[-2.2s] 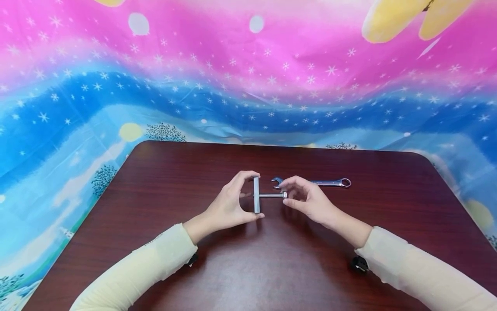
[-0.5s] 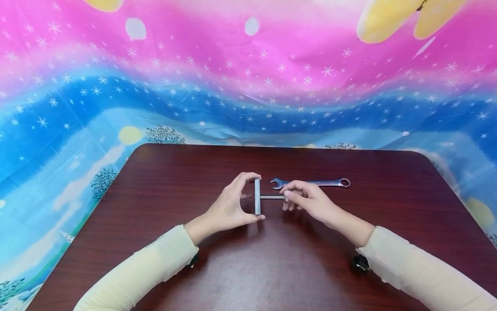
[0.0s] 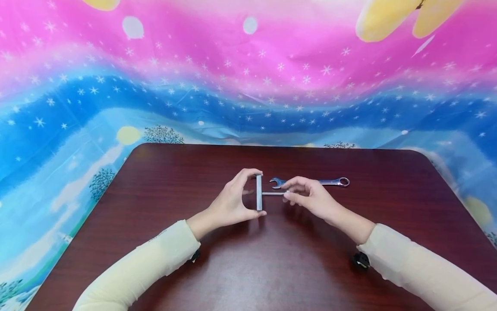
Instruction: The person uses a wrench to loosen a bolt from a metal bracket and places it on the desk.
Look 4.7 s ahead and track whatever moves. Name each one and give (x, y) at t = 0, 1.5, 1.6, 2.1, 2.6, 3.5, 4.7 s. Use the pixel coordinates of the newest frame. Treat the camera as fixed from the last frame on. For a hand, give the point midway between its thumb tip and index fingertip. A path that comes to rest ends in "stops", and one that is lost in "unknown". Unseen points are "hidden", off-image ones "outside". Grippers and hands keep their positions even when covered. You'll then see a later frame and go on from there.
square metal plate with holes: (259, 193) (257, 196) (257, 196) (261, 203) (259, 202) (257, 200) (256, 198)

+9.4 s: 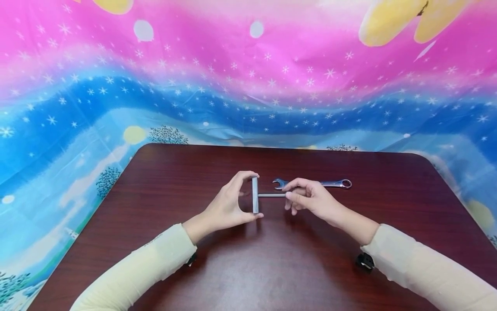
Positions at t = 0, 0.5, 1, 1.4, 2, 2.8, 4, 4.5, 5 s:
square metal plate with holes: (256, 195) (256, 195) (259, 195) (257, 196) (257, 195) (252, 184) (259, 184) (253, 186) (248, 189)
long silver hex bolt: (274, 195) (275, 195) (278, 194) (276, 195) (276, 196) (280, 197) (283, 198) stops
left hand: (263, 195) (264, 195) (266, 195) (265, 195) (264, 196) (257, 184) (263, 182) (252, 182) (245, 188)
right hand: (286, 194) (288, 193) (290, 192) (289, 194) (288, 197) (292, 199) stops

